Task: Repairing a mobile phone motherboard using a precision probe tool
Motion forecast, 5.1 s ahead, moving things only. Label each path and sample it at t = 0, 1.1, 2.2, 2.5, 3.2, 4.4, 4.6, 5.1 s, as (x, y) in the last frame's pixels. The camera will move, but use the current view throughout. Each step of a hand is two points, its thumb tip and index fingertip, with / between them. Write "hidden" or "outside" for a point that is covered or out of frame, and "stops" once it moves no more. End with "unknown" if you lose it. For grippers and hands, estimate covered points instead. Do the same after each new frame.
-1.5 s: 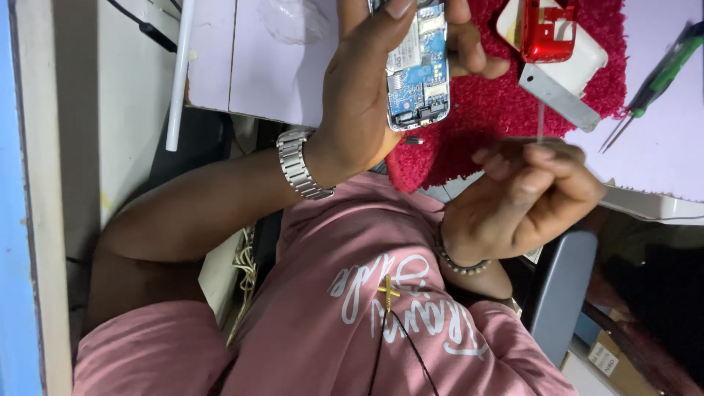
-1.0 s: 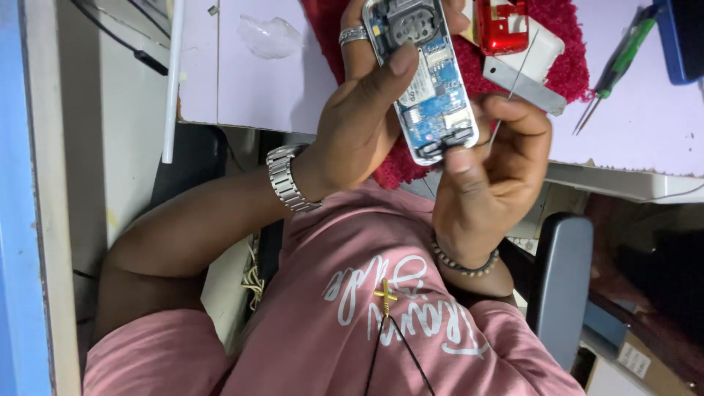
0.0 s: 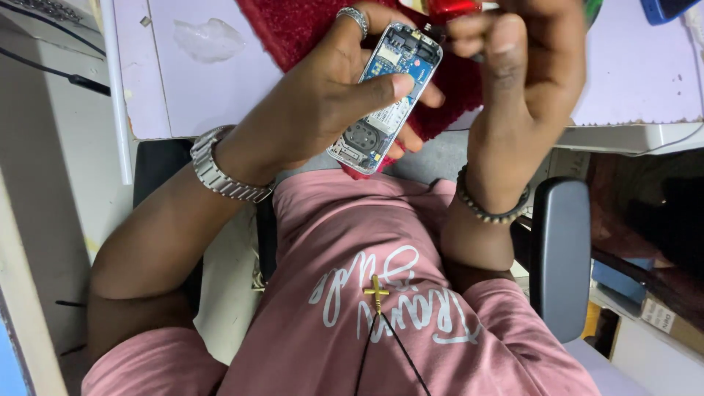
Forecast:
opened phone with blue motherboard: (386, 98) (374, 78) (370, 76) (370, 77) (374, 78) stops
thin metal needle probe: hidden (424, 83) (422, 78) (423, 80) (424, 61) stops
left hand: (410, 79)/(406, 46) (400, 62)/(385, 58) (392, 54)/(394, 35) (392, 55)/(396, 36) (398, 61)/(397, 32) (396, 72)/(401, 34) stops
right hand: (507, 25)/(492, 9) (434, 105)/(426, 97) (430, 94)/(422, 90) (429, 95)/(422, 91) (451, 77)/(436, 55) (453, 115)/(434, 79) (456, 106)/(433, 76) (452, 89)/(432, 73)

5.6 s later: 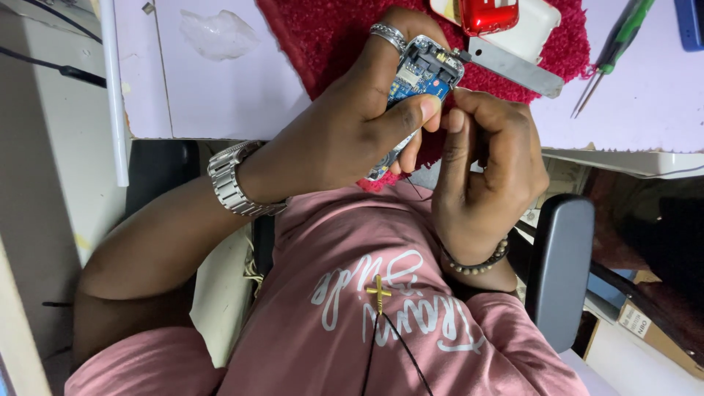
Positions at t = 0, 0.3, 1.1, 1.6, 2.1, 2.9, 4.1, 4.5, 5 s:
thin metal needle probe: (455, 89) (457, 95) (478, 131) (482, 120) (469, 106) (464, 103) (466, 109) stops
left hand: (433, 104)/(444, 58) (429, 101)/(439, 60) (430, 94)/(439, 51) (428, 103)/(439, 63) (425, 102)/(438, 56) (421, 103)/(437, 64) (424, 108)/(432, 77) (426, 108)/(437, 80) (423, 110)/(425, 103)
right hand: (463, 114)/(461, 101) (468, 102)/(472, 98) (471, 133)/(492, 128) (484, 122)/(474, 103) (482, 119)/(473, 98) (483, 117)/(469, 102) (484, 119)/(465, 107) stops

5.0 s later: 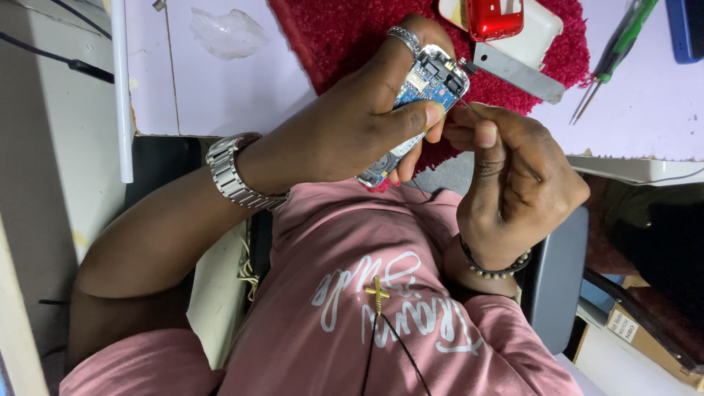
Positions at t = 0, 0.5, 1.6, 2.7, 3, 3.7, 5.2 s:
opened phone with blue motherboard: (412, 116) (402, 105) (395, 104) (407, 96) (414, 101) (423, 108) (432, 113)
thin metal needle probe: (473, 111) hidden (501, 51) (461, 41) (451, 38) stops
left hand: (431, 111)/(432, 104) (435, 85)/(431, 55) (419, 73)/(414, 44) (437, 82)/(425, 45) (446, 88)/(433, 60) (449, 112)/(440, 78) (453, 117)/(456, 73)
right hand: (493, 120)/(470, 111) (489, 75)/(475, 80) (472, 35)/(466, 59) (493, 70)/(489, 35) (470, 77)/(459, 74) (462, 92)/(474, 79) (467, 89)/(519, 21)

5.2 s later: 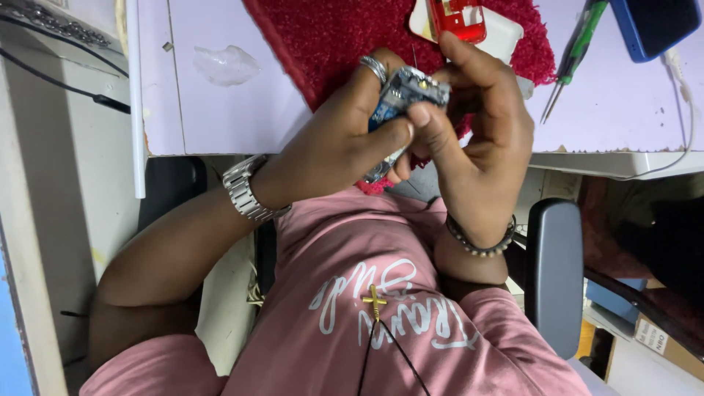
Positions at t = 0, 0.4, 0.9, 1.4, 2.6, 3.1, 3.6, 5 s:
opened phone with blue motherboard: (398, 121) (424, 68) (366, 100) (332, 96) (322, 104) (333, 101) (333, 108) (356, 115)
thin metal needle probe: (415, 56) (415, 56) (415, 56) (415, 56) hidden hidden hidden (429, 80)
left hand: (415, 122)/(416, 86) (375, 96)/(398, 47) (411, 155)/(394, 4) (370, 104)/(357, 48) (364, 110)/(345, 69) (377, 112)/(361, 67) (378, 115)/(358, 73) (389, 115)/(373, 75)
right hand: (423, 98)/(457, 41) (488, 40)/(534, 3) (436, 69)/(522, 11) (446, 86)/(461, 69) (430, 178)/(410, 160) (365, 298)/(356, 302) (404, 195)/(403, 178) (433, 74)/(462, 83)

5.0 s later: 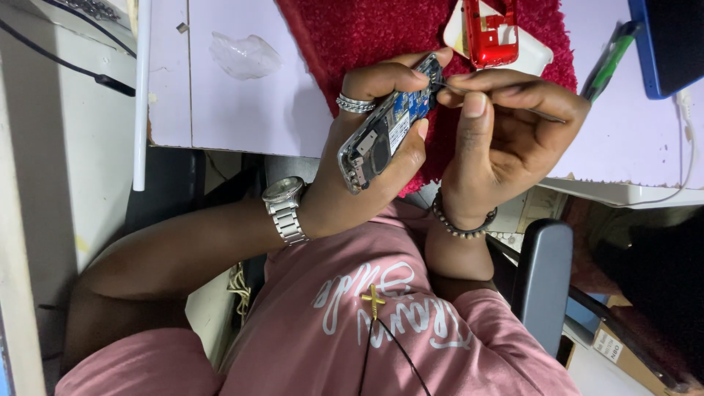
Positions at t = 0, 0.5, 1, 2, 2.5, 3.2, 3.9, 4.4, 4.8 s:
opened phone with blue motherboard: (391, 123) (393, 124) (390, 112) (380, 111) (380, 113) (384, 121) stops
thin metal needle probe: (484, 97) (452, 87) (459, 98) (475, 122) (455, 117) (453, 114) (447, 118) (445, 118) (455, 115)
left hand: (422, 125)/(418, 84) (425, 124)/(419, 83) (425, 124)/(432, 76) (416, 125)/(426, 82) (418, 125)/(434, 81) (418, 131)/(437, 93) stops
right hand: (484, 90)/(515, 102) (486, 90)/(515, 102) (496, 123)/(521, 141) (506, 150)/(528, 172) (482, 146)/(505, 169) (481, 143)/(493, 169) stops

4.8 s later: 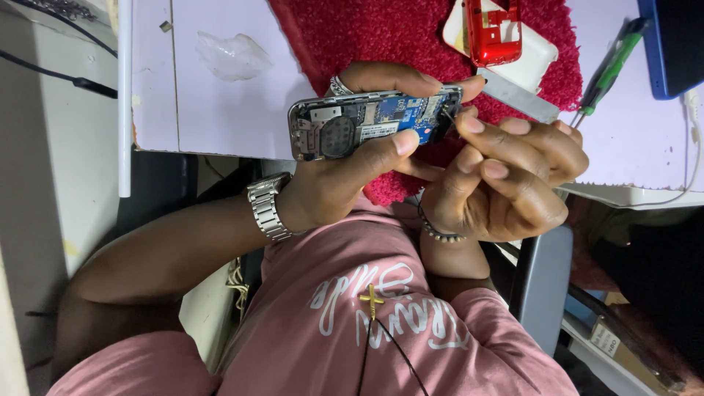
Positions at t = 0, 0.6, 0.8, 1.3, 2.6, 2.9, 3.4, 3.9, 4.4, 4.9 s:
right hand: (481, 153)/(495, 177) (478, 149)/(488, 174) (479, 150)/(488, 174) (478, 147)/(488, 171) (475, 148)/(483, 169) (470, 147)/(478, 171) (478, 150)/(485, 171) (475, 145)/(483, 170) (472, 143)/(477, 159) (469, 144)/(478, 165)

